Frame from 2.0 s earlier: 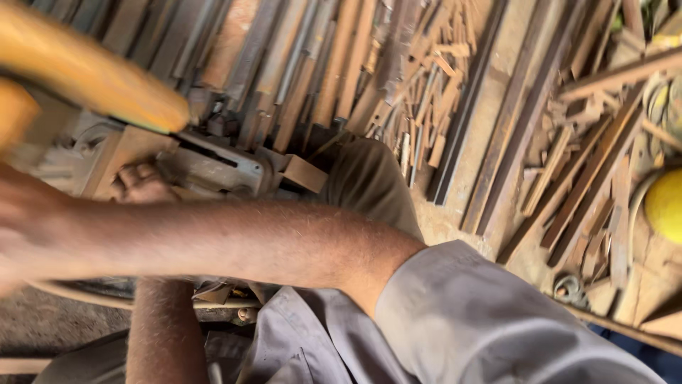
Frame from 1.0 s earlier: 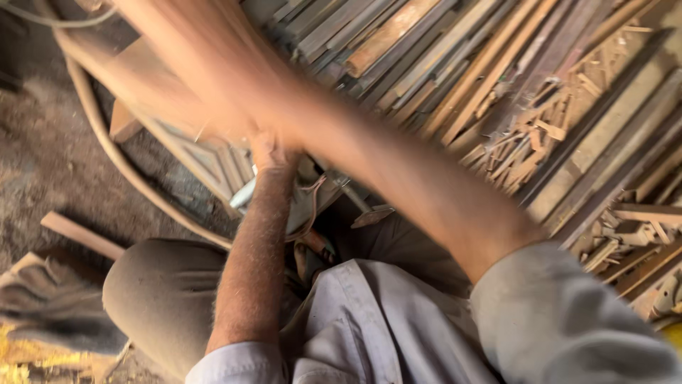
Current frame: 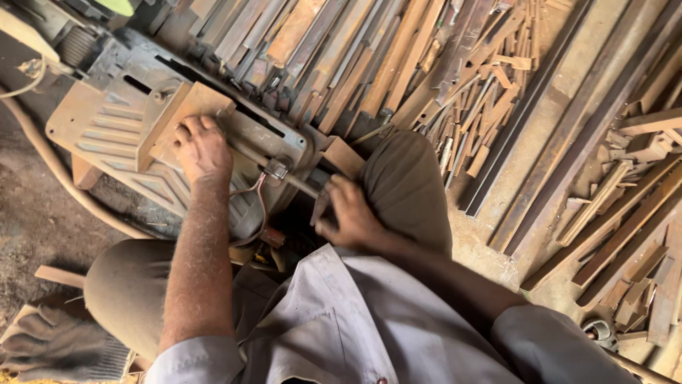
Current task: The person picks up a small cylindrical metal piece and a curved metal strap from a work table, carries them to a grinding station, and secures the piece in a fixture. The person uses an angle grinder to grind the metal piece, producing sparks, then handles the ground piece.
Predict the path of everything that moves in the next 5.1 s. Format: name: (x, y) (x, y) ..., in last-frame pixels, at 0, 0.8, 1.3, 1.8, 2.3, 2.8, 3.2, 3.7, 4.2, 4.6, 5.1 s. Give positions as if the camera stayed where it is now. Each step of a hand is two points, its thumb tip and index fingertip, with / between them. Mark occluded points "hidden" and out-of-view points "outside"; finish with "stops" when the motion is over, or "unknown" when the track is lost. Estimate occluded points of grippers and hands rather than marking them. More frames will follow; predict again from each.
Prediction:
vise screw with handle: (296, 182) (281, 175) (280, 182) (291, 180) (297, 185) (298, 186) (296, 182) (301, 184) (304, 184) (303, 180) (294, 180)
left hand: (213, 138)/(200, 123) (225, 148)/(195, 122) (319, 203)/(301, 202) (332, 197)/(317, 205) (338, 197)/(337, 207) (340, 203)/(345, 200) (337, 205)/(347, 200) (346, 207)/(348, 196) (348, 204)/(348, 197) (348, 196)/(344, 199) (200, 211)/(186, 195)
right hand: (320, 217)/(331, 179) (301, 189)/(314, 184) (304, 153)/(306, 166) (307, 153)/(316, 158) (308, 157)/(316, 162) (324, 161)/(319, 167) (314, 162)/(313, 158) (316, 169)/(312, 174) (319, 172)/(313, 177) (314, 163)/(309, 167) (317, 186)/(317, 169)

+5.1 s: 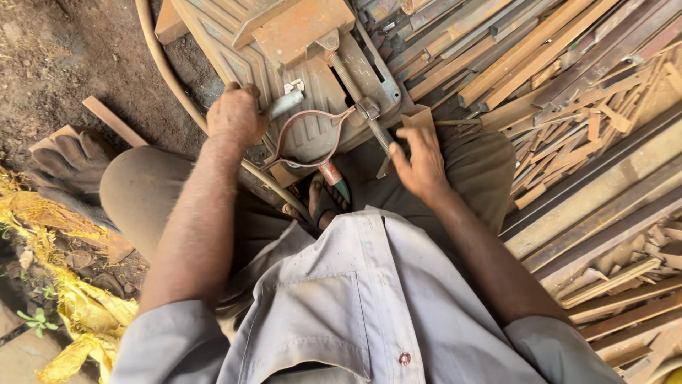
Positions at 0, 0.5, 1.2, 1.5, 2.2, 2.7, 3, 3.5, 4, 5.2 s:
short silver metal pipe: (280, 107) (266, 76) outside outside outside outside outside outside stops
left hand: (266, 117)/(260, 95) (260, 97)/(255, 82) (308, 11)/(300, 4) (310, 13)/(303, 4) (326, 7)/(321, 1) (314, 23)/(309, 15) (310, 19)/(298, 6) (306, 17)/(292, 7) (305, 14)/(293, 3) (297, 20)/(292, 8)
right hand: (391, 145)/(399, 129) (416, 170)/(424, 153) (413, 167)/(419, 159) (413, 167)/(418, 162) unknown

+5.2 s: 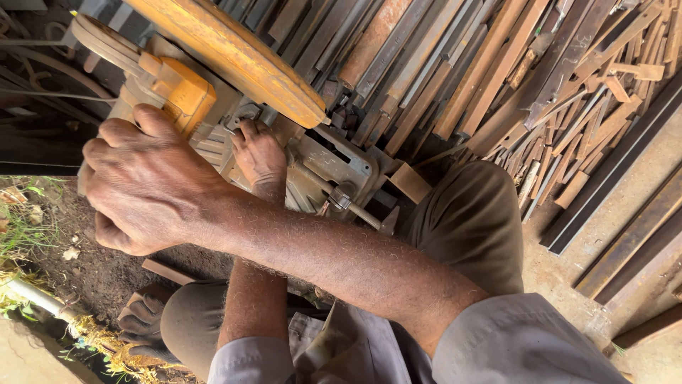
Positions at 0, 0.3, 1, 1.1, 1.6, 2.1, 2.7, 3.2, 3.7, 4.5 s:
right hand: (99, 221)/(134, 194) (90, 214)/(136, 196) (101, 213)/(147, 199) (101, 213)/(148, 197) (98, 213)/(142, 190) (99, 215)/(135, 191) (100, 221)/(141, 196) (113, 215)/(136, 197) (105, 222)/(138, 195) (110, 221)/(134, 197)

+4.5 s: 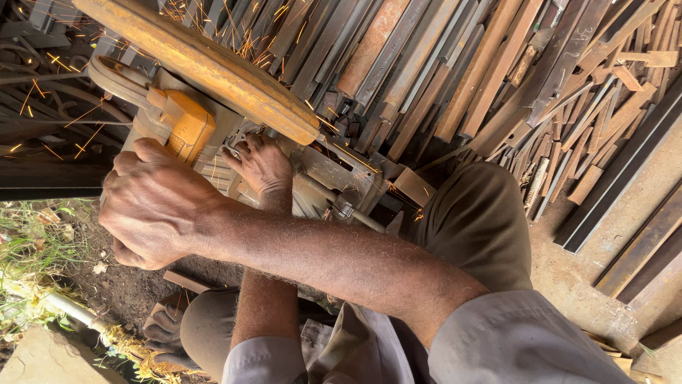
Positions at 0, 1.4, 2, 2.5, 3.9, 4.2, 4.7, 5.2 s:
yellow chop saw head: (199, 106) (204, 107) (206, 109) (210, 111) (209, 110) (212, 114) (216, 117) (217, 117)
left hand: (265, 149)/(260, 147) (266, 150)/(260, 147) (267, 150)/(261, 149) (279, 148)/(261, 151) (277, 159)/(257, 145) (273, 156)/(256, 145) (271, 149)/(259, 143) (271, 150)/(259, 140)
right hand: (125, 241)/(146, 217) (132, 242)/(155, 220) (134, 238)/(159, 220) (137, 242)/(164, 222) (155, 257)/(163, 233) (159, 248)/(182, 227) stops

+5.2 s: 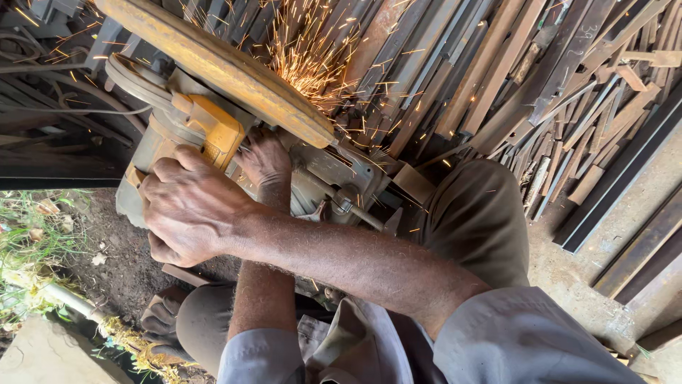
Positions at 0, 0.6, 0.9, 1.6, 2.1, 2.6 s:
yellow chop saw head: (216, 109) (221, 111) (221, 113) (223, 114) (232, 117) (192, 94)
left hand: (271, 144)/(259, 134) (273, 143)/(259, 134) (272, 144)/(259, 135) (273, 146)/(260, 136) (272, 151)/(260, 139) (287, 152)/(276, 140)
right hand: (159, 237)/(182, 217) (160, 239)/(182, 215) (160, 238)/(183, 213) (165, 238)/(184, 217) (176, 243)/(203, 221) (105, 204)/(135, 176)

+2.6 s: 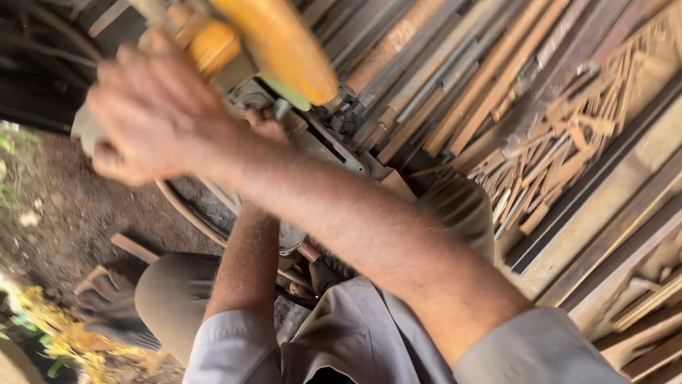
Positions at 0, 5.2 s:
yellow chop saw head: (224, 48) (168, 48)
short silver metal pipe: (279, 110) (270, 93)
left hand: (280, 139)/(271, 125) (278, 97)/(269, 96)
right hand: (103, 136)/(143, 115) (79, 56)/(114, 36)

